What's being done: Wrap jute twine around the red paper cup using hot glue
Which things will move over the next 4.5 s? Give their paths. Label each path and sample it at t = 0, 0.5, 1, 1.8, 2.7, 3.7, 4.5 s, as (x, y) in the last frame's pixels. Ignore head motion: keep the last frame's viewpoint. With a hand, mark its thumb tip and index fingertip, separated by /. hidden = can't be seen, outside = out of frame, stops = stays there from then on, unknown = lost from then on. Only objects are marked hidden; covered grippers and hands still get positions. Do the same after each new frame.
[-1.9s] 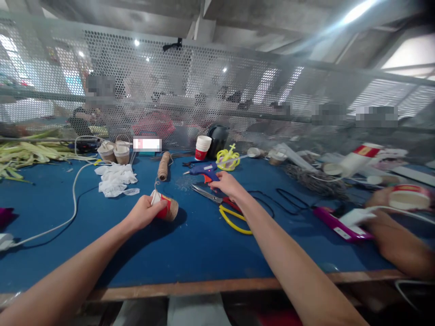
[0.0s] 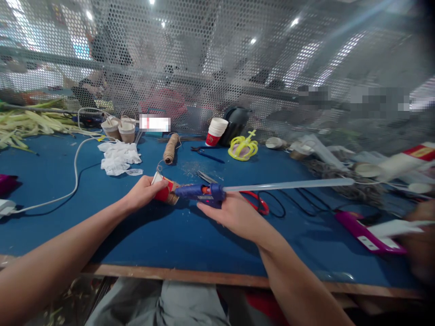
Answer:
blue hot glue gun: (204, 193) (208, 187) (209, 186) (210, 184) (206, 191) stops
left hand: (170, 182)/(171, 191) (170, 184)/(164, 197) unknown
right hand: (199, 202)/(200, 206) (202, 198)/(206, 209) (202, 198)/(211, 209) (203, 195)/(211, 204) (202, 202)/(209, 214) (203, 197)/(213, 210) (203, 200)/(209, 211)

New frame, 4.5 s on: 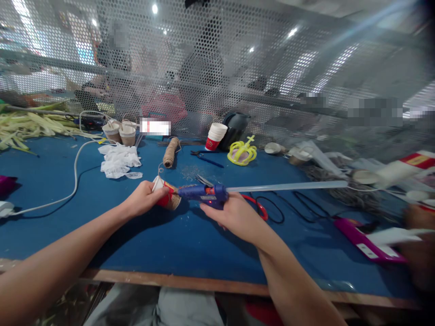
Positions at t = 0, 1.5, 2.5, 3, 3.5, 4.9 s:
red paper cup partly wrapped in twine: (167, 195) (167, 193) (170, 195) (170, 196) (174, 203) (174, 201)
blue hot glue gun: (207, 193) (211, 186) (221, 175) stops
jute twine strand: (160, 169) (160, 169) (160, 169) (182, 180) (187, 185) (186, 178)
left hand: (169, 190)/(163, 202) (167, 190)/(156, 201) (173, 196)/(164, 206) (173, 188)/(171, 198) (176, 196)/(171, 207) (174, 202)/(170, 212)
right hand: (202, 205)/(208, 215) (205, 199)/(211, 208) (178, 169)/(178, 183) (185, 171)/(181, 171) (185, 178)/(183, 177) (179, 186)/(177, 184)

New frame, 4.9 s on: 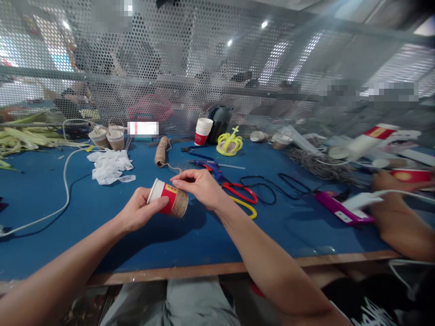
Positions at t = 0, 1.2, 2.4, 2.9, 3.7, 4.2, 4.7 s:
red paper cup partly wrapped in twine: (169, 198) (160, 184) (160, 184) (166, 185) (168, 192) (164, 190) (164, 191)
blue hot glue gun: (212, 169) (212, 169) (212, 169) (212, 169) (212, 169) (207, 166) (218, 148)
jute twine strand: (177, 174) (164, 170) (163, 170) (170, 169) (162, 175) (158, 173) (158, 173)
left hand: (169, 198)/(167, 209) (163, 184)/(168, 187) (162, 186)/(168, 188) (165, 191)/(169, 190) (174, 184)/(172, 188) (168, 184)/(169, 189) (167, 183)/(168, 190)
right hand: (172, 183)/(170, 182) (170, 187)/(171, 175) (170, 187)/(172, 172) (177, 184)/(174, 174) (175, 170)/(168, 179) (208, 168)/(211, 166) (210, 158)/(210, 162)

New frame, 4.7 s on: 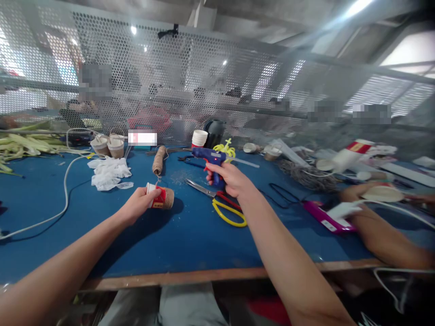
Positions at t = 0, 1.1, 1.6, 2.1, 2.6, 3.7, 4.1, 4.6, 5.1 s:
blue hot glue gun: (211, 158) (188, 193) (188, 192) (189, 192) (190, 191) (189, 191) (190, 188) stops
right hand: (204, 167)/(204, 171) (187, 202)/(188, 206) (188, 202)/(188, 207) (188, 202)/(190, 207) (189, 200)/(193, 208) (189, 199)/(193, 206) (189, 197)/(198, 207) stops

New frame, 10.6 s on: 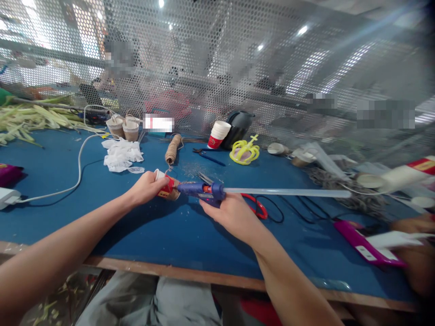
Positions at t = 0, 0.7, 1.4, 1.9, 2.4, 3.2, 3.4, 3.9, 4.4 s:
red paper cup partly wrapped in twine: (168, 187) (168, 186) (168, 185) (170, 187) (173, 190) (175, 196) (175, 199) stops
blue hot glue gun: (204, 190) (204, 191) (211, 179) (218, 158) (214, 164) hidden hidden hidden (220, 167)
jute twine strand: (169, 169) (169, 169) (169, 169) (169, 169) (169, 169) (194, 176) (192, 178) stops
left hand: (169, 181)/(168, 191) (169, 180)/(170, 190) (169, 179)/(165, 190) (171, 181)/(163, 191) (175, 187)/(162, 196) (181, 185)/(178, 194) (182, 188)/(177, 197) (181, 189)/(176, 199) (181, 192)/(180, 202)
right hand: (202, 200)/(206, 209) (203, 200)/(204, 208) (205, 192)/(213, 202) (213, 164)/(218, 170) (210, 165)/(213, 171) (197, 165)/(196, 169) (193, 166)/(193, 171) (192, 167)/(193, 172) (188, 171)/(190, 177)

